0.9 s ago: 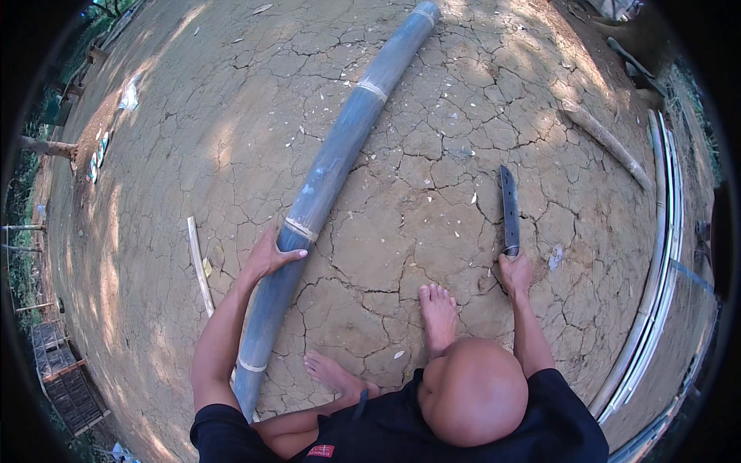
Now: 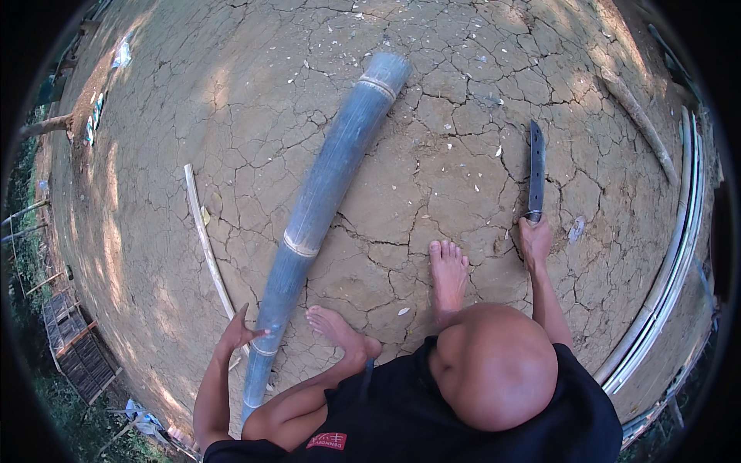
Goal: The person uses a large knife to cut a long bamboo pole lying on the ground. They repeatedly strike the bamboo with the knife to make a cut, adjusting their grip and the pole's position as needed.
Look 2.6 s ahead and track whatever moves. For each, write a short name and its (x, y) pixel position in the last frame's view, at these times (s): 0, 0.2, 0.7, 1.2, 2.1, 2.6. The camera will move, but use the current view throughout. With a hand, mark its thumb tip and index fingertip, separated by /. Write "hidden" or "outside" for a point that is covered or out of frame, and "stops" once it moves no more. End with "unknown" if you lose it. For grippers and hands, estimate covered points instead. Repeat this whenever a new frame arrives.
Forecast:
thick blue-gray bamboo pole: (294, 264) (292, 263) (309, 237) (311, 262) (288, 254) (306, 258)
left hand: (269, 336)/(246, 304) (301, 258)/(271, 219) (346, 221)/(311, 189) (359, 226)/(323, 197) (333, 221)/(294, 189) (344, 224)/(305, 203)

